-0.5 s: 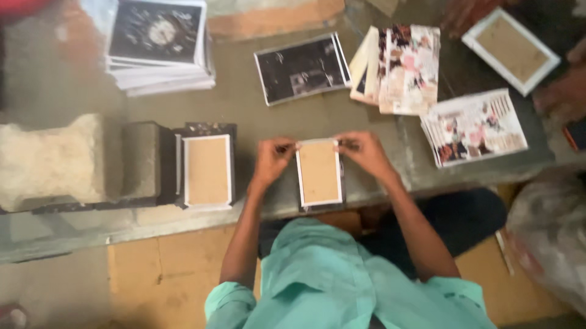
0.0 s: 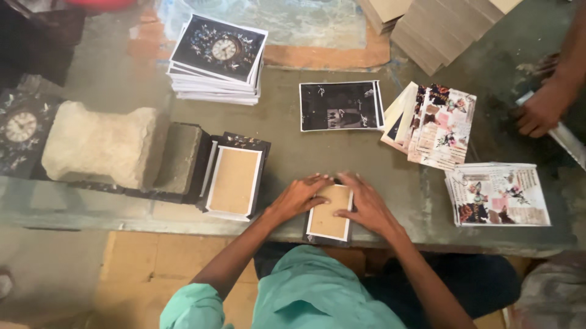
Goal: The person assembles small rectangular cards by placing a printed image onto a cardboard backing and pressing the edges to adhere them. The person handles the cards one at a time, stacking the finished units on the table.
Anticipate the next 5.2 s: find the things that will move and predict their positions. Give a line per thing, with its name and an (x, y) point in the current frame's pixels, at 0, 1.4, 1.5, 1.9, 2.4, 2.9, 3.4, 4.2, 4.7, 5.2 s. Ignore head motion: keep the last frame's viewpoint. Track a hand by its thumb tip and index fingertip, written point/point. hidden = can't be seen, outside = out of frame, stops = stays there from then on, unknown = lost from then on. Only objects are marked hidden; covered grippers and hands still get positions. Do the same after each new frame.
cardboard card with black printed wrap: (330, 213) (328, 194) (329, 194) (323, 197) (313, 208) (316, 208) (319, 204) (277, 182) (264, 180) hidden
cardboard card with black printed wrap: (234, 181) (234, 181) (234, 181) (234, 181) (234, 181) (234, 181) (228, 171) (140, 280) (145, 269) (246, 206)
left hand: (328, 203)/(332, 181) (361, 149)/(359, 135) (355, 162)/(348, 145) (326, 178)/(318, 160) (302, 197)/(304, 185) (240, 166)/(237, 126) (242, 169)/(240, 127) (80, 314)/(64, 303) (88, 296)/(89, 274) (212, 235)/(221, 214)
right hand: (338, 212)/(345, 177) (324, 206)/(367, 175) (321, 216)/(360, 179) (310, 224)/(344, 181) (331, 218)/(343, 205) (338, 218)/(340, 212) (347, 219)/(344, 207) (276, 160)/(278, 136) (270, 169)/(276, 156) (291, 172)/(304, 146)

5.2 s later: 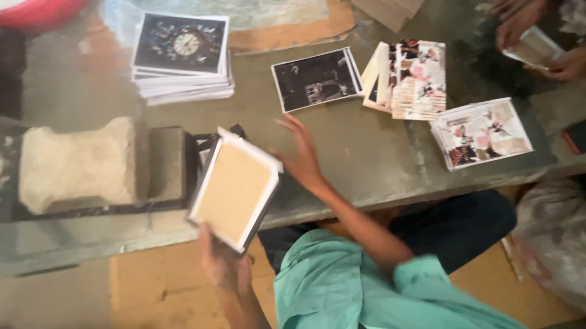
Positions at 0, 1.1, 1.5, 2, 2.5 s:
cardboard card with black printed wrap: (233, 192) outside outside (329, 179) (321, 179)
left hand: (203, 229)/(208, 207) outside (284, 25)/(278, 6) (309, 164)/(307, 145) (313, 169)/(310, 142)
right hand: (274, 153)/(282, 123) (357, 189)/(368, 179) (361, 176)/(373, 166) (346, 169)/(342, 145) (332, 163)/(333, 146)

